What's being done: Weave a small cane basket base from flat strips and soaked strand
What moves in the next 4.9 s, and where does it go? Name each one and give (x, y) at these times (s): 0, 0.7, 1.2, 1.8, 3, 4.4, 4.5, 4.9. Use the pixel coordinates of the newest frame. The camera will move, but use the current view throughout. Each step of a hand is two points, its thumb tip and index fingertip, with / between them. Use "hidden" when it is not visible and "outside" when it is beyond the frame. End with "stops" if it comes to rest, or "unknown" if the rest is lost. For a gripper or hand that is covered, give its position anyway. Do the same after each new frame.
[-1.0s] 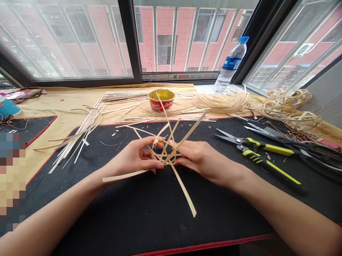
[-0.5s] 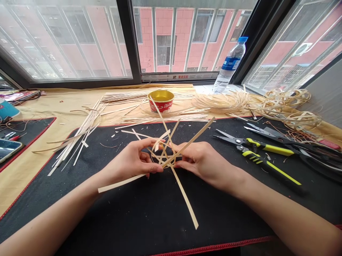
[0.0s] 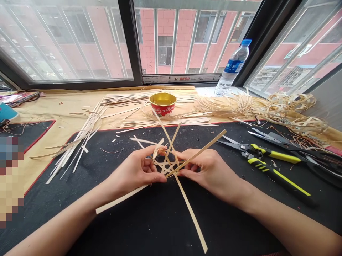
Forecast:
left hand: (170, 179)/(168, 152) (172, 177)/(168, 150) (172, 180)/(167, 152) (172, 180)/(170, 152) (154, 158)/(144, 160) (165, 159)/(160, 168) (167, 161)/(161, 168) (167, 163)/(161, 169)
right hand: (178, 172)/(172, 168) (180, 173)/(178, 172) (179, 170)/(166, 161) (180, 171)/(180, 177) (179, 174)/(169, 159) (179, 174)/(176, 170) (179, 175)/(175, 169) (178, 175)/(172, 162)

